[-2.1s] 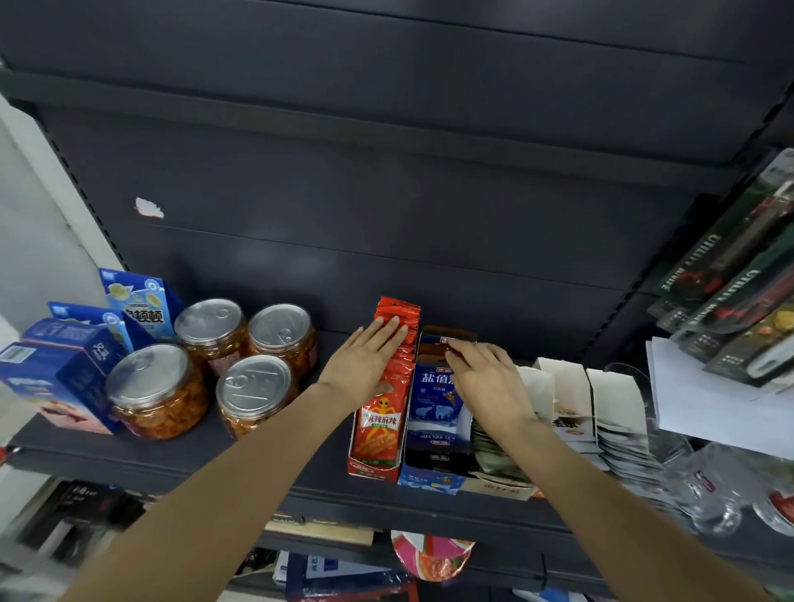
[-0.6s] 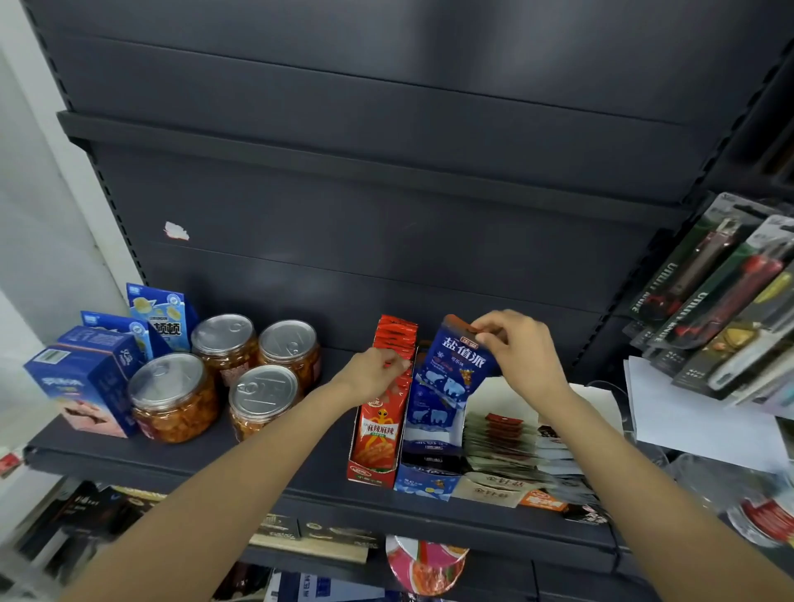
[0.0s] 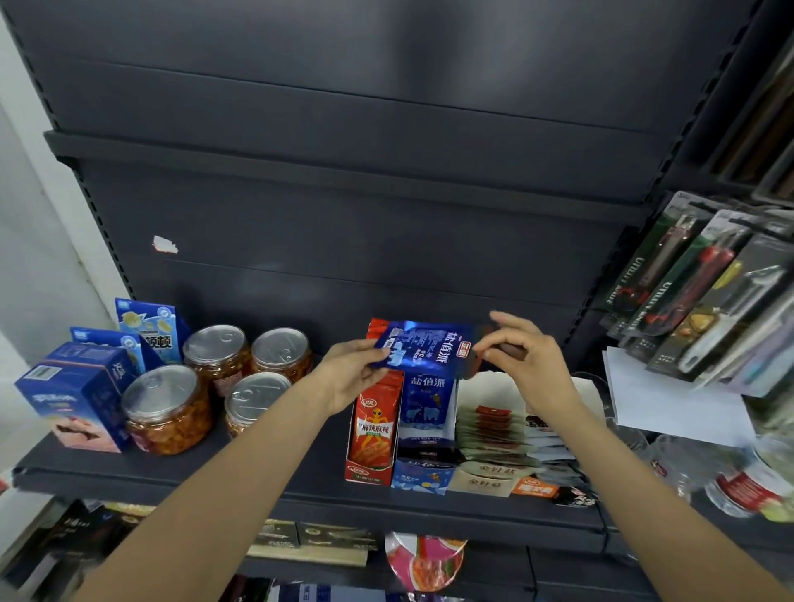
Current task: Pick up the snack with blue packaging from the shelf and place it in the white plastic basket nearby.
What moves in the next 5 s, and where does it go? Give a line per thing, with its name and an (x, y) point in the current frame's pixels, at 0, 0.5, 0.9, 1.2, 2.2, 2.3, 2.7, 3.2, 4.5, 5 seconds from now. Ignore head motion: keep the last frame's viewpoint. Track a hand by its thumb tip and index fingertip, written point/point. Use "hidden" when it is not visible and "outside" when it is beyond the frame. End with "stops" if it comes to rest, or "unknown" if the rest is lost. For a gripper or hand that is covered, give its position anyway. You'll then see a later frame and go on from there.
blue snack packet: (428, 349) (422, 366) (422, 380) (445, 385) (429, 429) (428, 437) (424, 451) hidden hidden hidden
blue snack packet: hidden hidden hidden hidden (431, 386) (431, 386) (431, 386) (424, 386) (430, 344) (415, 343)
left hand: (388, 348)/(387, 343) (383, 369)/(371, 322) (377, 383)/(374, 353) (382, 379)/(390, 376) (383, 393)/(389, 359) (383, 393)/(389, 358) (382, 389)/(390, 354) (382, 381)/(393, 344) (389, 352)/(391, 342) (388, 362)/(371, 307)
right hand: (484, 352)/(473, 347) (477, 372)/(473, 346) (482, 383)/(467, 362) (487, 387)/(480, 380) (447, 401)/(435, 387) (442, 414)/(433, 401) (443, 405)/(438, 398) (430, 361)/(426, 348) (473, 342)/(469, 338) (467, 358)/(474, 324)

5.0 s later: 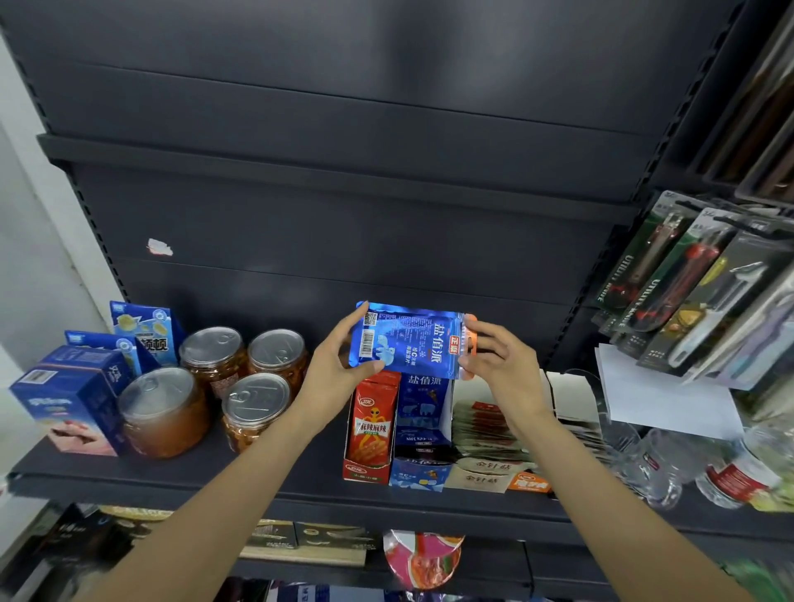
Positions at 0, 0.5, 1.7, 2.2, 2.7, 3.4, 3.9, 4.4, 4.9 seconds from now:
blue snack packet: (412, 340) (411, 345) (421, 428) hidden hidden hidden hidden hidden hidden
blue snack packet: hidden hidden (424, 386) (419, 387) (430, 370) (427, 348) (427, 346) (425, 345) (443, 360)
left hand: (384, 360)/(368, 306) (380, 368)/(372, 330) (376, 389)/(387, 355) (374, 387)/(386, 350) (389, 373)/(392, 348) (384, 354)/(386, 348) (388, 365)/(382, 307) (385, 360)/(374, 305) (389, 359)/(399, 364)
right hand: (463, 355)/(468, 322) (482, 342)/(464, 322) (432, 409)/(423, 394) (428, 370)/(421, 352) (446, 334)/(441, 335) (478, 345)/(470, 341) (475, 355)/(475, 329) (477, 351)/(476, 318) (488, 351)/(480, 347)

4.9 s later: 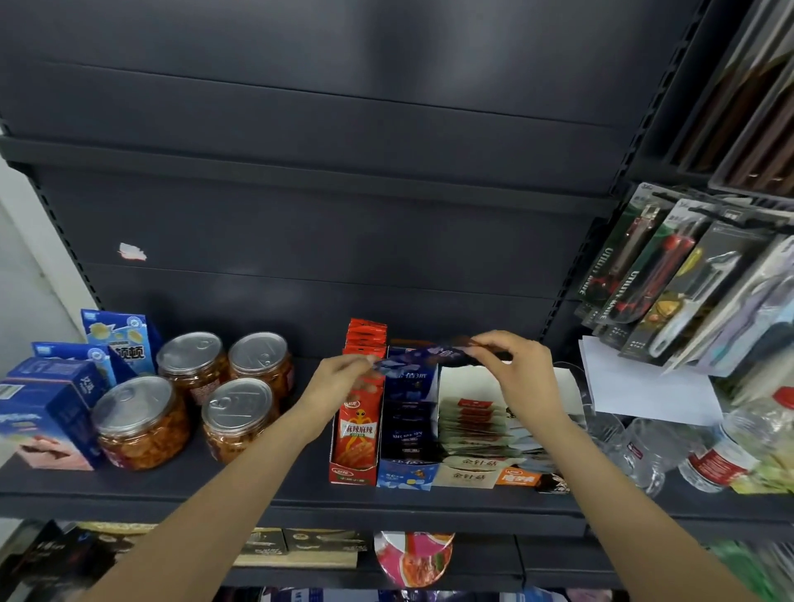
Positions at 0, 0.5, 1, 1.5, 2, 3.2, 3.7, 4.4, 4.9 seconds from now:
blue snack packet: (426, 359) (449, 379) (429, 386) (409, 407) (409, 422) hidden hidden hidden hidden
blue snack packet: hidden hidden hidden hidden (411, 377) (441, 352) (452, 358) (414, 361) (412, 356)
left hand: (371, 360)/(382, 364) (391, 409)/(397, 384) (394, 373)/(400, 365) (389, 374)/(397, 369) (390, 377)/(397, 371) (391, 393)/(398, 388) (388, 407)/(393, 397) (373, 376)/(381, 357) (369, 381)/(367, 328)
right hand: (470, 348)/(462, 345) (490, 358)/(486, 351) (456, 355)/(454, 344) (424, 395)/(409, 387) (436, 376)/(426, 365) (474, 324)/(475, 326) (475, 330)/(478, 332) (462, 344)/(458, 338) (458, 360)/(465, 334)

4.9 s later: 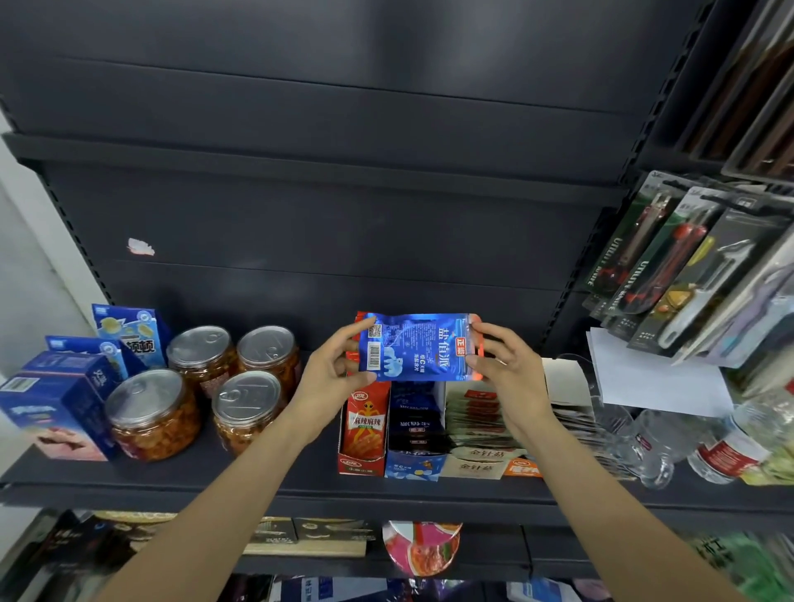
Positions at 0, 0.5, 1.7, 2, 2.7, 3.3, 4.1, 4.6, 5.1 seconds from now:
blue snack packet: (419, 348) (418, 347) (459, 366) (437, 383) (415, 411) (416, 411) hidden hidden hidden
blue snack packet: hidden hidden (421, 351) (421, 351) (421, 351) (421, 351) (417, 354) (426, 350) (468, 336)
left hand: (377, 372)/(374, 320) (373, 368)/(374, 321) (408, 388)/(409, 379) (406, 366)/(414, 358) (399, 370)/(408, 366) (399, 370)/(408, 367) (395, 368)/(404, 348) (397, 369)/(400, 362) (395, 374)/(403, 366)
right hand: (466, 351)/(472, 326) (478, 347)/(471, 323) (493, 345)/(491, 343) (461, 365)/(458, 358) (425, 393)/(413, 380) (444, 365)/(436, 348) (430, 371)/(425, 361) (448, 329)/(447, 329) (498, 315)/(497, 318)

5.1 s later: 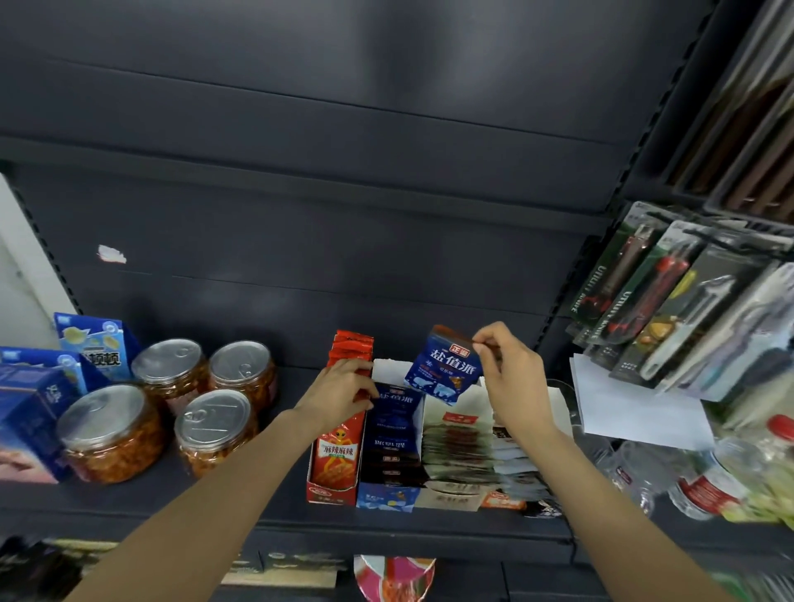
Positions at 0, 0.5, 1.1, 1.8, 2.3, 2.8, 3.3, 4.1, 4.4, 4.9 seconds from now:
blue snack packet: (445, 365) (426, 373) (404, 387) (393, 387) (418, 393) (422, 425) (439, 404) (400, 422) (395, 414) (387, 428)
blue snack packet: hidden hidden hidden hidden hidden (394, 396) (394, 396) (396, 380) stops
left hand: (372, 398)/(381, 389) (370, 371)/(382, 386) (361, 391)/(358, 351) (342, 386)/(338, 344) (362, 375)/(373, 380) (358, 416)/(369, 399) (374, 419)/(381, 411) (372, 392)/(374, 393) stops
right hand: (478, 343)/(477, 346) (468, 355)/(467, 358) (472, 376)/(459, 358) (463, 384)/(445, 367) (463, 391)/(455, 384) (449, 411)/(440, 404) (477, 391)/(473, 379) (424, 414)/(418, 404) (423, 400)/(417, 392) (401, 432)/(389, 424)

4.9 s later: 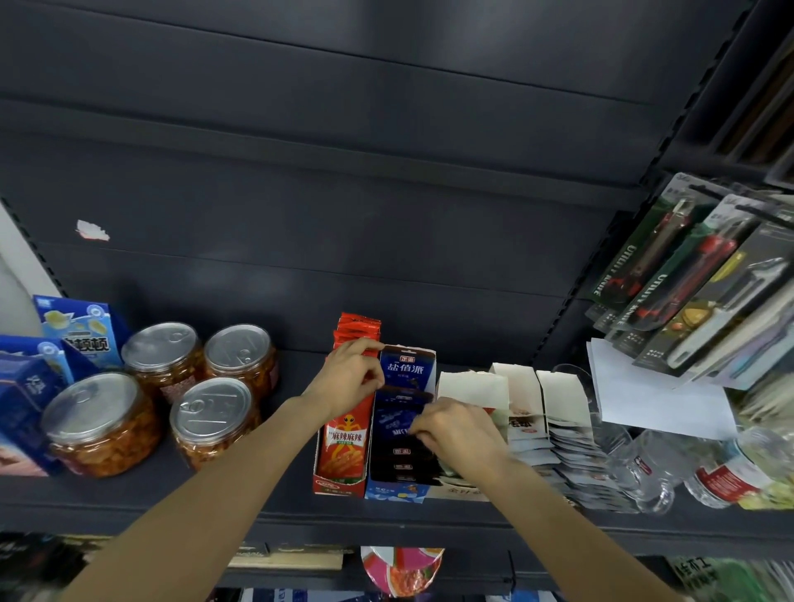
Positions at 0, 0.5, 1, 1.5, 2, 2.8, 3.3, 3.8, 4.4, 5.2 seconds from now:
blue snack packet: (406, 370) (405, 369) (402, 369) (405, 375) (418, 376) (411, 358) (416, 366) (417, 362) (416, 389) (400, 425)
left hand: (381, 381)/(385, 381) (381, 382)/(383, 382) (382, 379)/(385, 379) (367, 374)/(375, 343) (375, 352)/(377, 361) (351, 348)/(364, 355) (362, 376)/(356, 321) (358, 375)/(351, 319) (359, 379)/(355, 356) (351, 414)/(365, 365)
right hand: (414, 426)/(401, 417) (412, 415)/(403, 402) (411, 383)/(404, 371) (423, 355)/(419, 353) (454, 336)/(456, 332) (473, 357)/(466, 349) (469, 377)/(474, 340) (479, 369)/(471, 330) (460, 389)/(452, 379) (410, 417)/(409, 388)

